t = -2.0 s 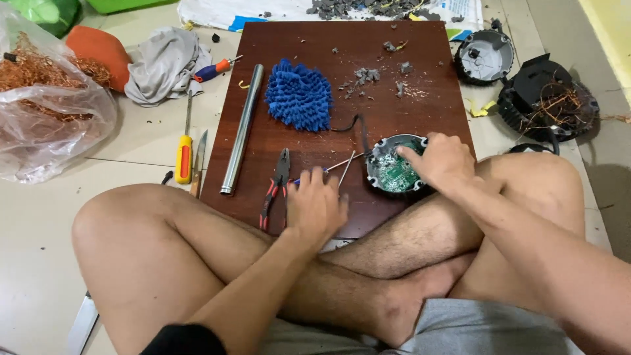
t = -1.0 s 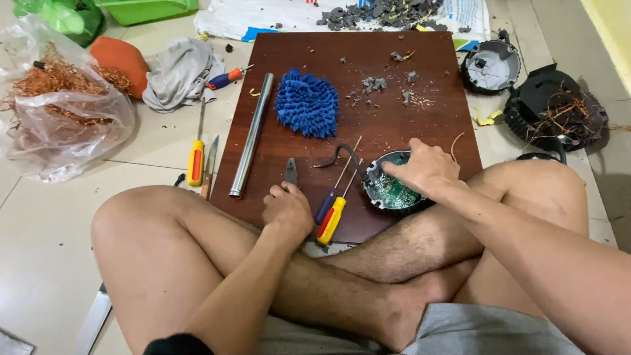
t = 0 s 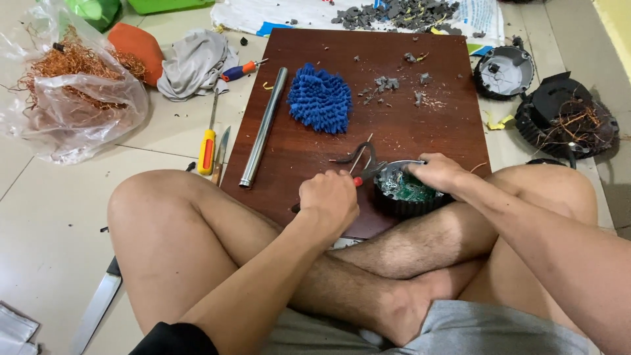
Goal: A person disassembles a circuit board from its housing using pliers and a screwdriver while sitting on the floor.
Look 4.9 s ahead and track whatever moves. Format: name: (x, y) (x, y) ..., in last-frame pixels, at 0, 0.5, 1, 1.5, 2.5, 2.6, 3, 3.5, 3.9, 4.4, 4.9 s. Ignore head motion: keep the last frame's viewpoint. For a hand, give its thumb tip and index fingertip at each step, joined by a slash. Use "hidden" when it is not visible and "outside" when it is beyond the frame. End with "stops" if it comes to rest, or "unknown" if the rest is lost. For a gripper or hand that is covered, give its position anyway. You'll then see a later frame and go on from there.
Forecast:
red and black pliers: (353, 183) (319, 187) (310, 195) stops
blue-handled screwdriver: (360, 158) (360, 158) (345, 177) (347, 180) (308, 227) (309, 227) (307, 229) (308, 227) (309, 224) (313, 224) (350, 208)
yellow and red screwdriver: (360, 188) (360, 188) (360, 188) (351, 209) (343, 211) stops
left hand: (341, 194)/(337, 179) (321, 203)/(305, 186) (340, 211)/(337, 196) (339, 194)/(334, 194) (353, 218)/(356, 208) (351, 219)/(359, 211) (347, 225)/(357, 211) (341, 235)/(358, 211) (341, 233)/(359, 211) (342, 234)/(363, 210) (392, 213)/(394, 210)
right hand: (409, 168)/(417, 171) (396, 173)/(413, 171) (394, 165)/(412, 156) (393, 164)/(409, 155) (394, 163)/(412, 156) (393, 165)/(410, 158) (396, 164)/(412, 156) (396, 165)/(412, 156) (395, 165)/(412, 157) (395, 166)/(413, 159) (399, 160)/(415, 157)

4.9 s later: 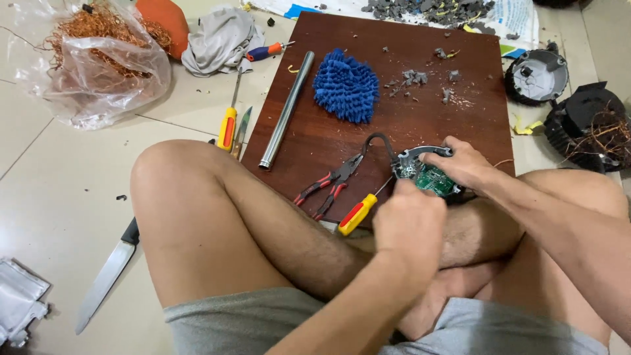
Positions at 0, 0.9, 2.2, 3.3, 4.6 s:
blue-handled screwdriver: (413, 184) (417, 185) (393, 190) (414, 182) (422, 199)
left hand: (418, 206)/(419, 204) (420, 203)/(413, 188) (392, 201)/(401, 198) (411, 208)/(411, 212) (420, 209)/(416, 209)
right hand: (421, 157)/(436, 155) (437, 152)/(454, 152) (427, 162)/(442, 163) (426, 164)/(448, 165) (423, 161)/(441, 160)

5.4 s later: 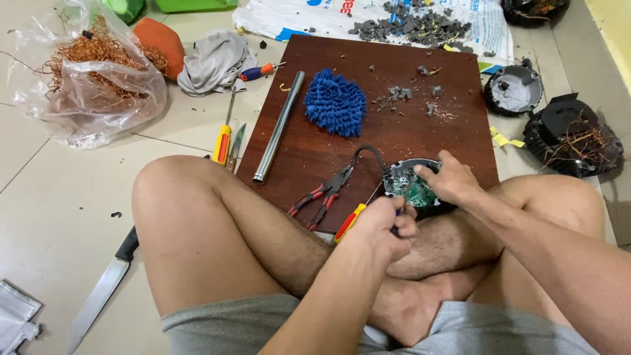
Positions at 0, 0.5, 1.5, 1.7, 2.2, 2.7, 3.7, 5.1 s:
round black housing with green circuit board: (416, 186) (419, 189) (413, 192) (413, 192) (412, 193) (412, 194) (408, 196) (404, 194)
blue-handled screwdriver: (399, 209) (399, 197) (383, 196) (382, 198) (386, 201) (395, 204) (377, 202) (369, 191)
left hand: (395, 197)/(408, 202) (398, 222)/(392, 214) (377, 205)/(381, 202) (376, 206)/(381, 202) (386, 215)/(392, 212) (393, 200)/(395, 205) (371, 220)/(376, 215) (361, 196)/(336, 205)
right hand: (420, 169)/(436, 163) (416, 167)/(435, 170) (405, 178)/(422, 179) (411, 176)/(426, 176) (405, 176)/(422, 177) (415, 173)/(429, 176) (405, 185)/(417, 179) (406, 168)/(414, 169)

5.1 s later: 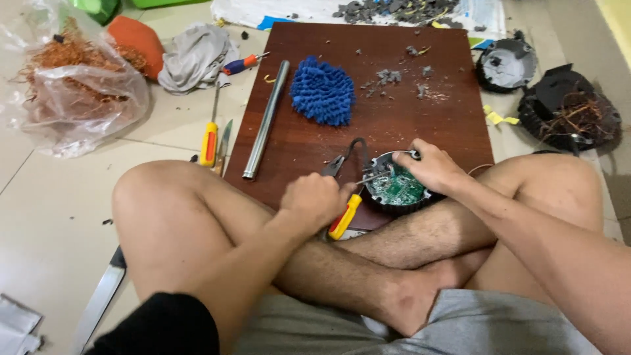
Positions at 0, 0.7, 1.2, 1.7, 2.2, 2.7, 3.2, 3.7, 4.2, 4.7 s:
round black housing with green circuit board: (397, 182) (397, 183) (413, 171) (407, 178) (409, 174) (402, 178) (396, 157) (393, 161) (387, 174) (393, 175)
red and black pliers: (330, 171) (330, 171) (330, 171) (318, 185) (319, 182) (345, 179) (386, 192) (394, 190) (377, 197) (358, 199)
blue-handled screwdriver: (357, 183) (353, 188) (327, 176) (298, 153) stops
left hand: (351, 188)/(327, 198) (352, 192)/(327, 203) (326, 177)/(303, 185) (358, 213)/(340, 196) (316, 194)/(302, 187) (340, 196)/(330, 188) (387, 188)/(391, 194) (395, 185)/(396, 187) (382, 205)/(387, 208) (361, 214)/(362, 216)
right hand: (397, 156)/(406, 157) (390, 176)/(393, 163) (410, 160)/(435, 141) (402, 149)/(425, 148) (404, 160)/(419, 152) (412, 153)/(413, 154) (408, 158)/(418, 147) (412, 156)/(417, 153) (415, 168)/(409, 168) (405, 150)/(408, 145)

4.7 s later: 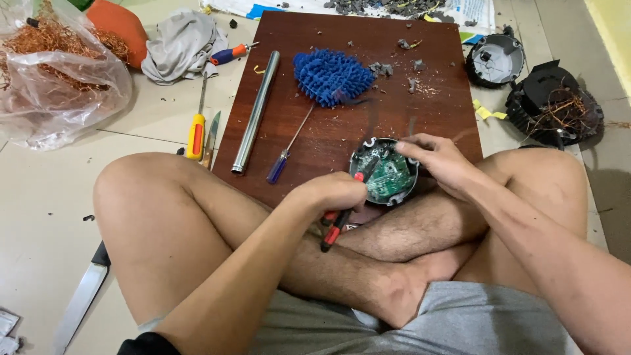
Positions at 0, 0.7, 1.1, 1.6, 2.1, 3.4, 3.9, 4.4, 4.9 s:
red and black pliers: (350, 195) (347, 189) (343, 199) (350, 185) (343, 179) (361, 197) (344, 197) (351, 179) (346, 178)
left hand: (353, 211)/(354, 212) (354, 188)/(358, 196) (354, 188)/(363, 199) (353, 199)/(342, 201) (332, 191)/(328, 177) (371, 195)/(378, 197) (358, 192)/(362, 203) (357, 203)/(340, 195) (337, 196)/(329, 183)
right hand: (398, 146)/(400, 141) (390, 134)/(389, 141) (380, 142)/(381, 145) (372, 142)/(376, 142) (396, 133)/(397, 142) (377, 160)/(387, 159) (378, 156)/(389, 152) (381, 153)/(392, 152) (385, 152)/(393, 153)

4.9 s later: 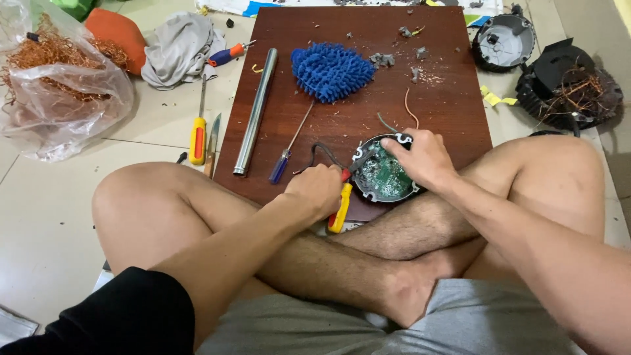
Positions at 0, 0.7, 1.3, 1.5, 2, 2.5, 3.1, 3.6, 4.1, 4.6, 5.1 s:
red and black pliers: (342, 177) (346, 179) (326, 167) (330, 164) (320, 188) (344, 178) (339, 180) (325, 175) (344, 177) (328, 180) (313, 184)
left hand: (336, 195)/(327, 183) (349, 199)/(334, 196) (309, 173)/(311, 162) (321, 172)/(313, 163) (340, 189)/(329, 197) (340, 194)/(336, 187) (337, 193)/(326, 183) (318, 177)/(317, 165) (332, 188)/(331, 190) (323, 189)/(309, 187) (325, 188)/(321, 200)
right hand: (382, 147)/(391, 148) (373, 155)/(390, 156) (371, 162)/(390, 162) (367, 156)/(386, 156) (377, 148)/(393, 150) (377, 149)/(391, 143) (371, 145)/(391, 144) (363, 160)/(377, 160) (387, 147)/(401, 147) (376, 143)/(378, 142) (364, 148)/(367, 148)

